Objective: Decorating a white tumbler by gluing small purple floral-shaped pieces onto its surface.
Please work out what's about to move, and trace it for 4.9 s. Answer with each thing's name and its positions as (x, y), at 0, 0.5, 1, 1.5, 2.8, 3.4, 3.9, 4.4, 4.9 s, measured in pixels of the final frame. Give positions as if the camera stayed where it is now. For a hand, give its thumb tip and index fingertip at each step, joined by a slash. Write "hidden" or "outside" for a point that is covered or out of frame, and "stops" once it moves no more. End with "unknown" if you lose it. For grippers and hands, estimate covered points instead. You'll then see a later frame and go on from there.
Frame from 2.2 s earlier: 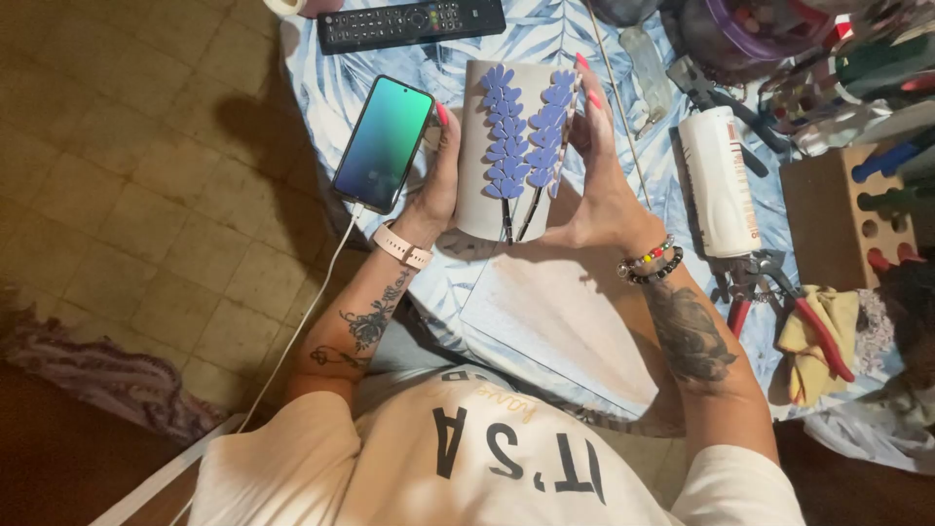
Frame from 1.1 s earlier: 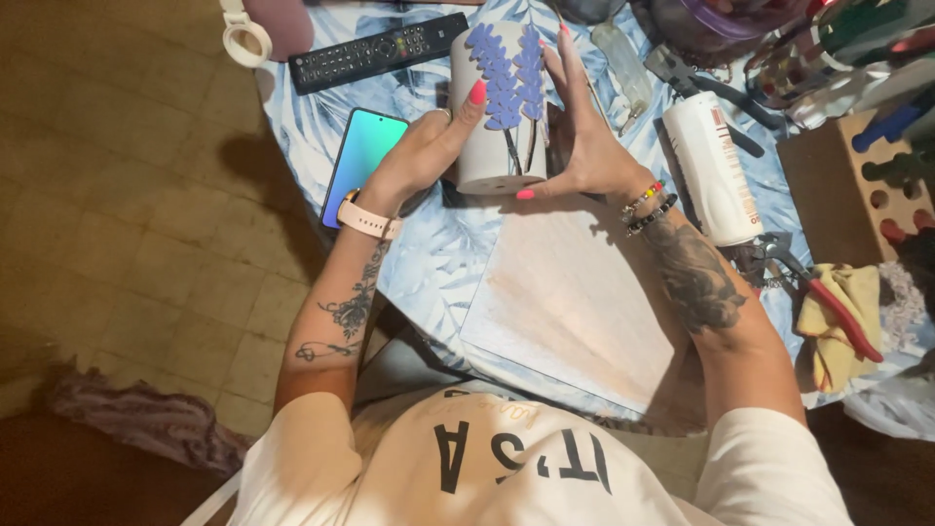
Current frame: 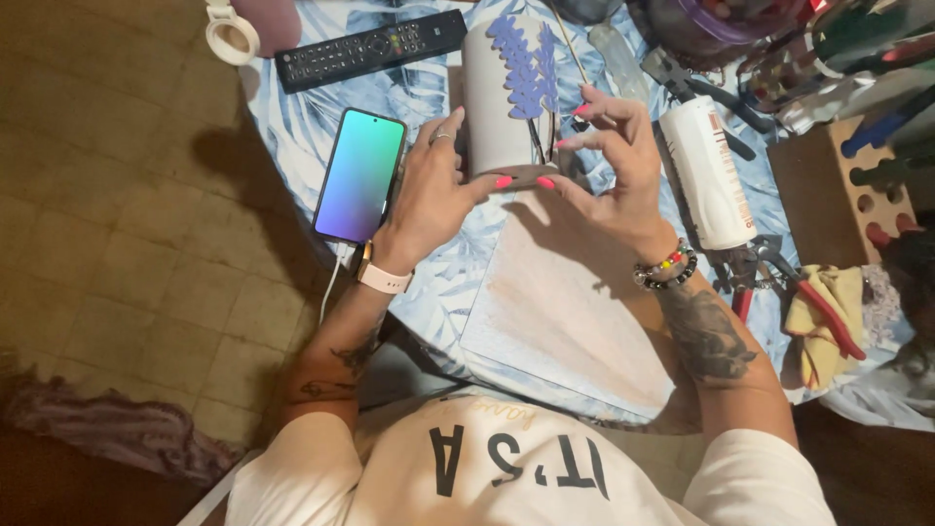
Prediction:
white tumbler with purple flowers: (510, 99) (510, 101) (510, 100) (510, 100) (529, 151) stops
small black stem piece: (552, 149) (550, 151) (547, 152) (544, 149) hidden hidden (655, 415) (636, 397) (619, 381)
left hand: (506, 175)/(455, 107) (507, 175)/(455, 108) (502, 179)/(453, 110) (504, 178)/(452, 110) (505, 203)/(459, 134) (646, 378)/(620, 395) (632, 369)/(610, 384) (615, 369)/(587, 391) (595, 358)/(605, 353)
right hand: (543, 175)/(561, 146) (538, 169)/(558, 153) (535, 162)/(559, 155) (532, 165)/(557, 151) (632, 270)/(642, 267) (631, 368)/(637, 359) (632, 384)/(613, 364) (618, 383)/(595, 373) (620, 351)/(594, 359)

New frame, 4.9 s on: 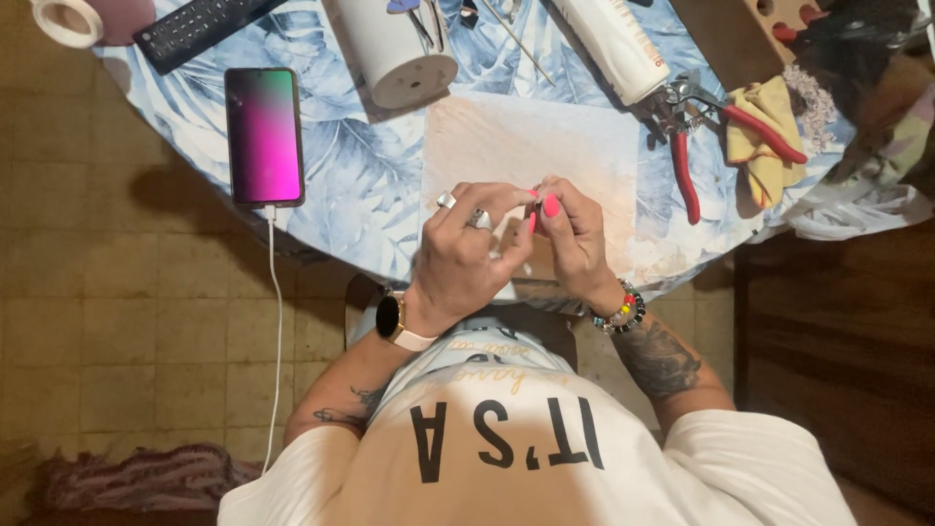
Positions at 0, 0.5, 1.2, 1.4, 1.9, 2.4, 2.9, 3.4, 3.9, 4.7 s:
left hand: (522, 215)/(526, 203) (526, 201)/(521, 196) (524, 198)/(519, 196) (522, 200)/(517, 197) (516, 204)/(512, 198) (505, 228)/(503, 213) (532, 289)/(525, 224) (531, 298)/(526, 226) stops
right hand: (549, 205)/(533, 227) (539, 189)/(528, 218) (534, 191)/(524, 223) (534, 189)/(527, 223) (526, 190)/(521, 220) (531, 188)/(529, 216) (510, 133)/(520, 142) (529, 144)/(541, 143) (621, 180)/(629, 178) (605, 161)/(618, 164)

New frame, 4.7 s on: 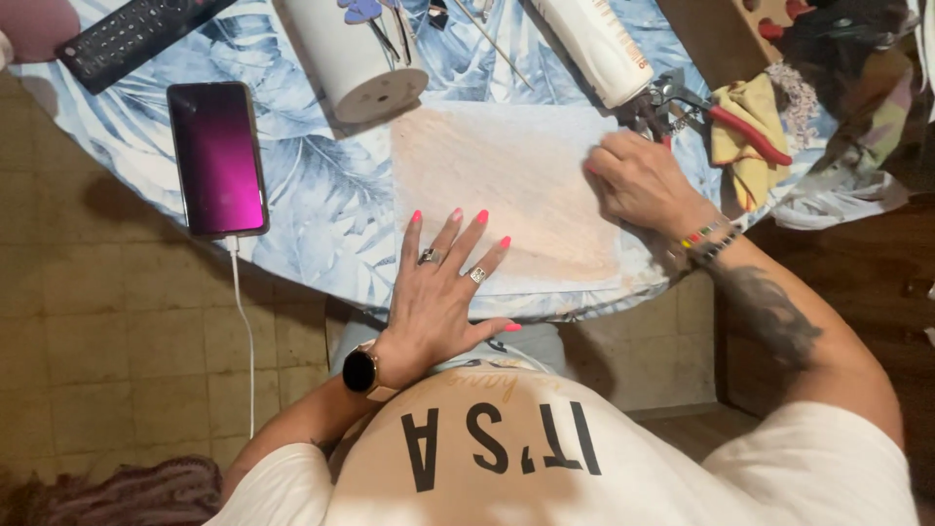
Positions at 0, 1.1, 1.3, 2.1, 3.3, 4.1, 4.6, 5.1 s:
left hand: (514, 327)/(508, 242) (513, 331)/(506, 249) (511, 330)/(506, 251) (506, 333)/(499, 251) (514, 333)/(503, 252) (506, 332)/(501, 249) (508, 335)/(501, 250) (529, 294)/(518, 224)
right hand: (588, 170)/(601, 172) (486, 122)/(499, 134) (562, 175)/(569, 180) (600, 209)/(609, 213) (512, 149)/(531, 161) (592, 200)/(599, 193) (493, 148)/(505, 141) (582, 219)/(582, 225)

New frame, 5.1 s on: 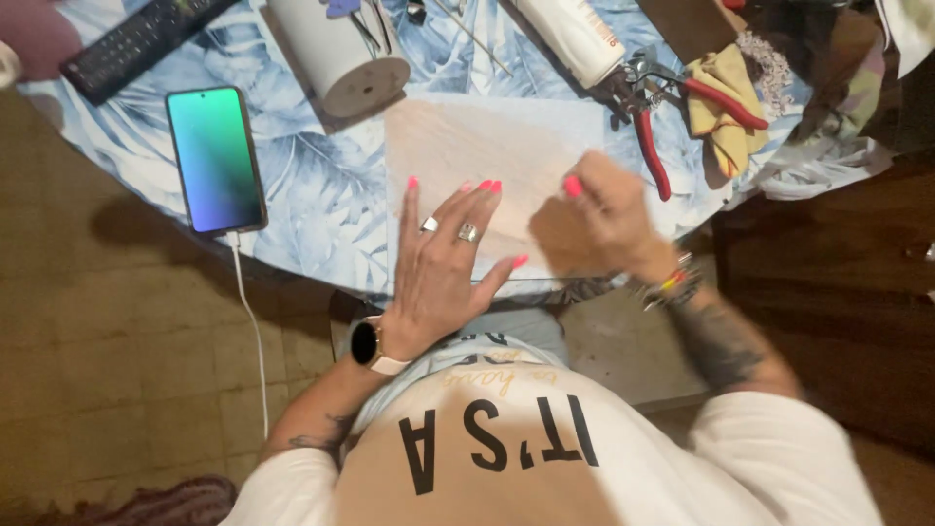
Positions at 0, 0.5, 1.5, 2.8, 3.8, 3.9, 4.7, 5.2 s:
small black stem piece: hidden (527, 205) hidden (501, 207) (475, 199) (469, 189) (453, 150) (444, 125)
left hand: (520, 261)/(503, 192) (519, 220)/(531, 193) (511, 228)/(514, 193) (494, 220)/(492, 207) (462, 197)/(471, 198) (456, 190)/(467, 188) (441, 156)/(456, 154) (438, 161)/(441, 149)
right hand: (568, 192)/(569, 199) (539, 196)/(520, 211) (514, 195)/(513, 201) (509, 202)/(504, 201) (470, 207)/(482, 186) (463, 192)/(476, 180) (446, 153)/(459, 144) (439, 131)/(453, 119)

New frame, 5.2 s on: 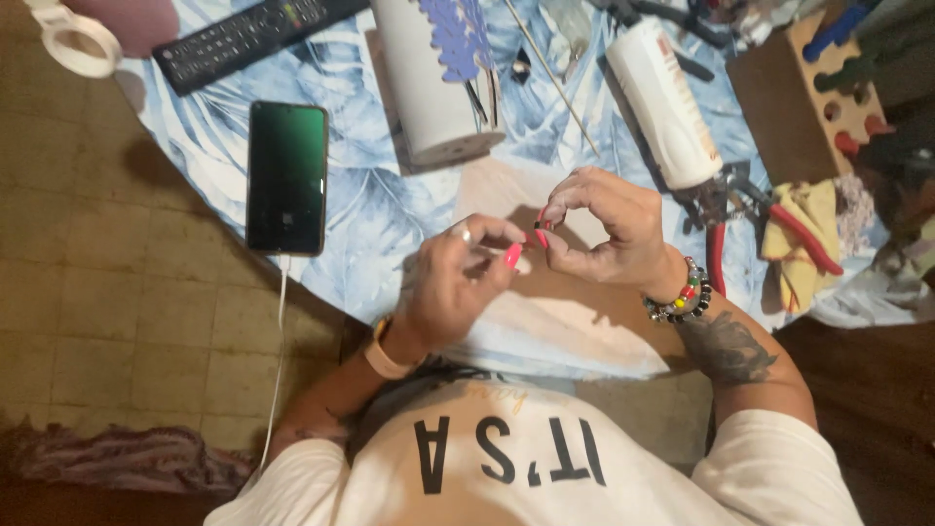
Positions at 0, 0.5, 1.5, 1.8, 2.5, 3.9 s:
small black stem piece: (539, 225) (496, 114) (491, 110) stops
left hand: (523, 259)/(526, 241) (456, 174)/(456, 126) (453, 170)/(452, 120) stops
right hand: (533, 230)/(550, 221) (491, 122)/(505, 107) (489, 118)/(500, 108) stops

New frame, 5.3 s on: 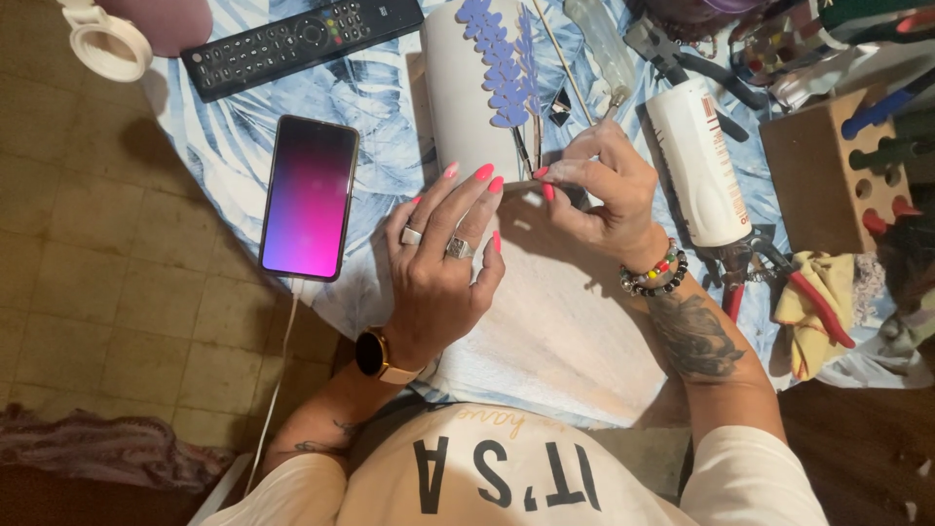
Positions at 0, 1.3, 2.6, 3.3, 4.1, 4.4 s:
white tumbler with purple flowers: (482, 95) (482, 95) (564, 48) (524, 72) (518, 84) (518, 84)
left hand: (492, 231)/(502, 186) (475, 210)/(419, 148) (489, 65)/(503, 51) (458, 84)/(470, 67) (457, 91)/(481, 79) (455, 91)/(473, 81)
right hand: (542, 184)/(544, 174) (526, 213)/(586, 17) (674, 228)/(705, 74) (575, 244)/(599, 214) (770, 121)/(742, 137) (732, 147)/(690, 152)

